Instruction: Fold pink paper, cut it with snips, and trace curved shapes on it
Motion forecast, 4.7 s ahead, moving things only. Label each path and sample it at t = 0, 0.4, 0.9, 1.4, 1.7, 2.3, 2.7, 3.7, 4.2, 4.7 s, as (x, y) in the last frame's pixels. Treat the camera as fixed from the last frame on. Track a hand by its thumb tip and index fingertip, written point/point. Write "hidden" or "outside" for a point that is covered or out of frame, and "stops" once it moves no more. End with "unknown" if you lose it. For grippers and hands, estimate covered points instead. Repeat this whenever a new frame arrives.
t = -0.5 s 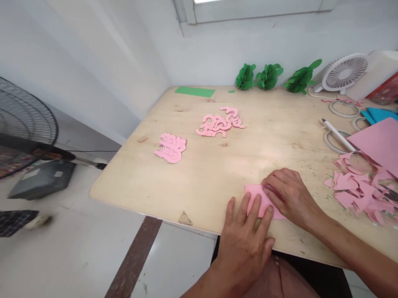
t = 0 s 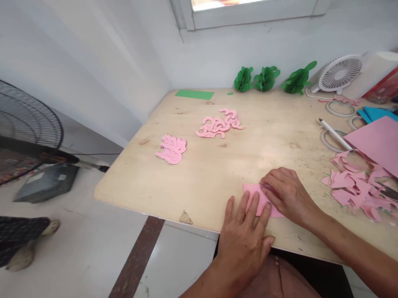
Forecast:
small folded pink paper: (263, 200) (265, 200) (265, 198) (265, 198) (265, 199) (266, 199) (266, 199) (269, 197) (271, 196) (284, 225)
right hand: (264, 188)/(263, 190) (278, 196)/(270, 192) (286, 240)/(272, 220) (307, 238)/(294, 223) (293, 241)/(280, 222) (290, 239)/(277, 221) (291, 240)/(279, 220) (294, 243)/(282, 222) (296, 244)/(283, 225) (317, 234)/(306, 237)

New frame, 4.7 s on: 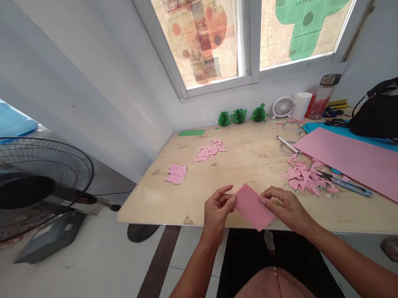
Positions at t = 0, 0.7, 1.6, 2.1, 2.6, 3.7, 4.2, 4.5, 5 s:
small folded pink paper: (254, 207) (256, 204) (250, 211) (247, 206) (250, 205) (244, 205) (245, 198) (245, 196) (252, 192)
blue-handled thread snips: (344, 184) (344, 184) (344, 184) (344, 184) (339, 182) (369, 192) (306, 192) (279, 194) (268, 183)
left hand: (237, 197)/(232, 186) (239, 185)/(236, 198) (244, 185)/(243, 196) (245, 191)/(248, 185) (250, 215)/(253, 197) (237, 197)/(244, 192) (235, 188)/(240, 192) (233, 192)/(235, 181) (244, 205)/(247, 187)
right hand: (260, 199)/(262, 207) (261, 190)/(261, 200) (259, 188)/(258, 201) (306, 182)/(299, 179) (344, 187)/(343, 180) (380, 199)/(375, 192) (312, 196)/(306, 187) (278, 195)/(276, 188) (261, 185)/(261, 176)

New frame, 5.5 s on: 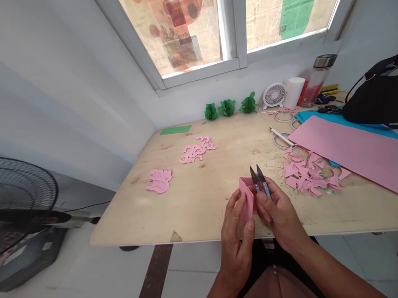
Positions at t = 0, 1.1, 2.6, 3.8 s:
small folded pink paper: (248, 199) (246, 198) (238, 204) (230, 213)
blue-handled thread snips: (262, 186) (252, 191) (263, 186) (238, 214)
left hand: (247, 222)/(244, 197) (237, 215)/(235, 196) (215, 204)/(206, 190) (202, 211)/(212, 203)
right hand: (256, 193)/(251, 180) (239, 200)/(240, 187) (253, 192)/(251, 181) (234, 226)/(224, 217)

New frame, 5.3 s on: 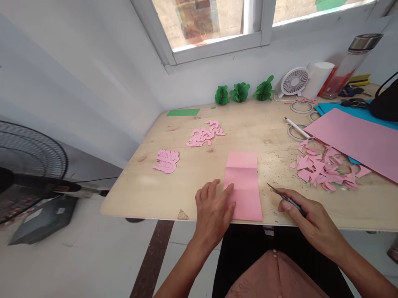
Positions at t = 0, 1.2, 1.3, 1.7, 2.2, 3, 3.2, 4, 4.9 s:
small folded pink paper: (243, 185) (244, 184) (244, 185) (244, 186) (244, 186) (244, 183) (245, 180) (245, 177) (245, 177)
blue-handled thread snips: (287, 199) (281, 223) (281, 225) (284, 218) (281, 226) (281, 221) (286, 217) (281, 212) (280, 214)
left hand: (229, 201)/(232, 187) (242, 199)/(251, 195) (241, 199)/(251, 195) (238, 201)/(252, 196) (239, 201)/(252, 195) (251, 219)/(260, 203) (256, 221)/(262, 201) (254, 207)/(261, 190) (257, 211)/(267, 193)
right hand: (283, 203)/(274, 191) (283, 228)/(273, 213) (282, 229)/(272, 215) (287, 223)/(278, 208) (282, 229)/(273, 217) (284, 224)/(274, 211) (286, 221)/(277, 207) (281, 217)/(274, 203) (282, 219)/(274, 205)

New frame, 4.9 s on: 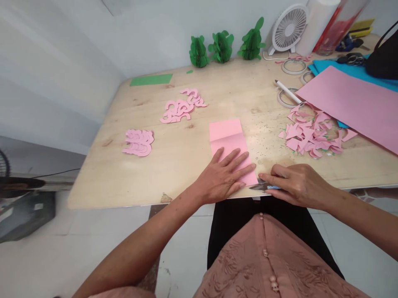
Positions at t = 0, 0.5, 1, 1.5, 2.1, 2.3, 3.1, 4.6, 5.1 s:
small folded pink paper: (231, 152) (231, 153) (231, 153) (232, 155) (232, 154) (231, 153) (230, 154) (219, 157) (223, 158)
blue-handled thread snips: (268, 186) (269, 190) (262, 190) (260, 191) (261, 192) (258, 192) (267, 194) (278, 176) (267, 180)
right hand: (269, 191)/(262, 178) (269, 194)/(262, 180) (263, 196)/(261, 185) (261, 196)/(261, 186) (260, 196)/(263, 188) (258, 197)/(263, 189) (266, 199)/(271, 192) (278, 179)/(283, 174) (265, 184)/(269, 175)

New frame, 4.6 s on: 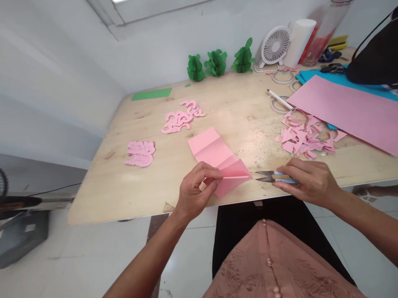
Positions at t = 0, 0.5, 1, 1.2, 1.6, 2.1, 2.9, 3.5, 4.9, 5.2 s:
small folded pink paper: (220, 162) (223, 163) (224, 163) (226, 163) (226, 163) (225, 161) (229, 152) stops
blue-handled thread snips: (277, 177) (266, 182) (276, 179) (267, 184) (258, 191) (252, 191) (257, 181) (257, 181) (243, 189) (248, 206)
left hand: (221, 180)/(224, 180) (219, 173)/(217, 173) (216, 174)/(213, 174) (222, 172)/(220, 173) (227, 177)/(235, 162) (234, 181)/(240, 162) (242, 173)/(246, 153) stops
right hand: (277, 180)/(281, 175) (265, 186)/(268, 177) (276, 183)/(281, 175) (266, 190)/(270, 181) (258, 196)/(262, 186) (252, 197)/(257, 187) (256, 186)/(260, 177) (257, 187)/(261, 180) (245, 195)/(251, 187) (251, 214)/(252, 203)

